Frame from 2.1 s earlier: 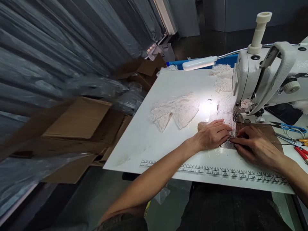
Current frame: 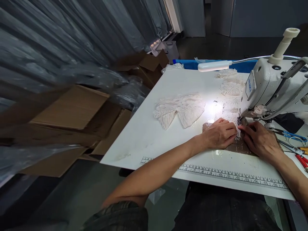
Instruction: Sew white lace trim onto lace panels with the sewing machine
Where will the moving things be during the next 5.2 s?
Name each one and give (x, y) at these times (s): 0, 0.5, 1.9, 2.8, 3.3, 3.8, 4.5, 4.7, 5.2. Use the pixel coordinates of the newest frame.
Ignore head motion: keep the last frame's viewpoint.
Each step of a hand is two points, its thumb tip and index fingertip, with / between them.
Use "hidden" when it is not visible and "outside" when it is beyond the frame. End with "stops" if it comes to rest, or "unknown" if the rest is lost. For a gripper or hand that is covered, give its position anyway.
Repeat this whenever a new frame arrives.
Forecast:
white lace panel: (232, 121) (233, 121) (233, 121) (232, 123) (232, 123) (232, 121) (230, 116) (230, 113) (229, 109)
left hand: (236, 134)/(234, 136) (237, 129)/(234, 132) (238, 133)/(237, 135) (237, 136)/(234, 138) (236, 136)/(231, 138) (235, 139)/(234, 138) (234, 138)/(237, 131) (234, 137)/(237, 128) (234, 136)/(239, 125)
right hand: (244, 134)/(239, 127) (248, 137)/(239, 134) (245, 142)/(234, 140) (247, 138)/(238, 132) (247, 139)/(236, 134) (246, 138)/(236, 133) (245, 135)/(237, 129) (245, 134)/(237, 127) (251, 124)/(247, 133)

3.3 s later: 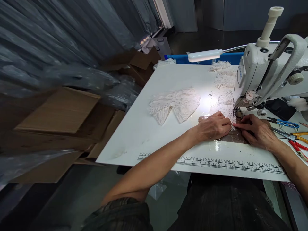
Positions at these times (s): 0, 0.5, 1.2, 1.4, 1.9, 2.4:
white lace panel: (227, 114) (227, 111) (224, 106) (224, 103) (223, 99) (224, 98)
left hand: (231, 126)/(227, 130) (230, 129)/(229, 129) (229, 128)/(232, 121) (229, 128)/(232, 119) (229, 127)/(234, 116) (229, 128)/(234, 115)
right hand: (242, 129)/(232, 125) (241, 128)/(232, 124) (240, 125)/(232, 120) (240, 125)/(232, 119) (245, 114)/(242, 123) (244, 118)/(241, 119)

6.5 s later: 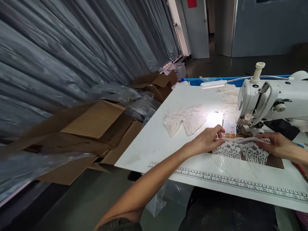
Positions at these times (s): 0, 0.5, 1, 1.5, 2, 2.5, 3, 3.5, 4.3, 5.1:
white lace panel: (241, 150) (243, 149) (230, 151) (227, 150) (227, 151) (225, 150) (225, 149) (224, 151) (224, 153) (224, 155)
left hand: (225, 141)/(224, 135) (233, 155)/(231, 147) (228, 147)/(227, 135) (225, 143)/(223, 134) (224, 144)/(224, 136) (223, 143)/(223, 135) (220, 140)/(222, 133) (226, 135)/(223, 130) (231, 151)/(232, 138) (231, 145)/(232, 132)
right hand: (252, 143)/(252, 145) (252, 145)/(256, 146) (243, 139)/(240, 137) (242, 144)/(233, 135) (240, 147)/(232, 141) (242, 154)/(232, 150) (241, 152)/(231, 149) (240, 152)/(230, 149) (229, 141)/(229, 143) (232, 141)/(231, 145)

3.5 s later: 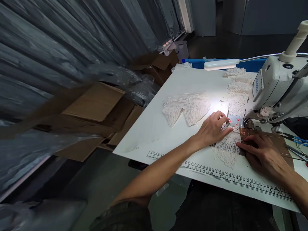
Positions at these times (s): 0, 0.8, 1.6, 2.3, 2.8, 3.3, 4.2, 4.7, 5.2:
white lace panel: (228, 146) (228, 150) (228, 152) (229, 149) (230, 147) (236, 148) (235, 140) stops
left hand: (231, 129)/(228, 123) (237, 148)/(239, 133) (237, 141)/(240, 127) (238, 134)/(239, 123) (237, 129)/(238, 123) (238, 143)/(240, 136) (238, 134)/(241, 127) stops
right hand: (246, 149)/(235, 144) (236, 138)/(235, 138) (239, 137)/(236, 140) (245, 137)/(240, 135) (247, 154)/(236, 146) (253, 150)/(240, 143) (252, 141)/(244, 134) (254, 140)/(244, 131) (249, 144)/(241, 135)

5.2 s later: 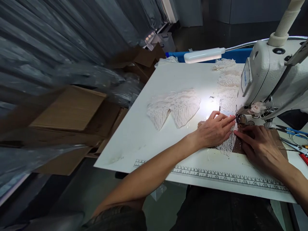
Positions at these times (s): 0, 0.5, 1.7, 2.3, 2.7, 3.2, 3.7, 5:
white lace panel: (228, 137) (229, 137) (230, 137) (232, 131) (231, 126) stops
left hand: (232, 130)/(234, 122) (232, 130)/(235, 123) (234, 132)/(234, 128) (235, 125)/(234, 120) (232, 114)/(234, 110) (232, 127)/(231, 125) (230, 136)/(230, 138) (234, 137)/(232, 138)
right hand: (243, 140)/(234, 132) (244, 140)/(234, 132) (242, 138)/(235, 131) (241, 134)/(236, 126) (243, 136)/(236, 126) (245, 138)/(238, 128) (247, 135)/(239, 130) (250, 129)/(240, 127)

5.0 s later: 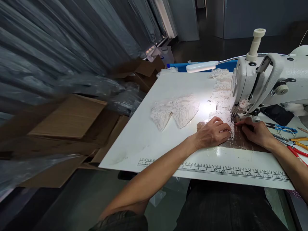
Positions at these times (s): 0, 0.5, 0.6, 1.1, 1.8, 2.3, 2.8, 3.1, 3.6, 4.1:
white lace panel: (226, 122) (225, 121) (225, 121) (226, 122) (224, 117) (223, 114) (223, 111) (222, 109) (222, 106) (221, 103)
left hand: (229, 133)/(228, 135) (230, 133)/(227, 136) (230, 133)/(226, 136) (228, 141)/(226, 139) (228, 138)/(229, 134) (227, 136)/(231, 129) (227, 134)/(231, 124) (228, 135)/(231, 122) (228, 134)/(231, 120) (228, 133)/(231, 116)
right hand: (243, 125)/(235, 125) (240, 130)/(231, 127) (240, 131)/(231, 127) (239, 133)/(231, 130) (238, 130)/(231, 126) (238, 130)/(230, 124) (237, 130)/(230, 123) (239, 129)/(231, 123) (246, 116)/(245, 127) (241, 126)/(236, 120)

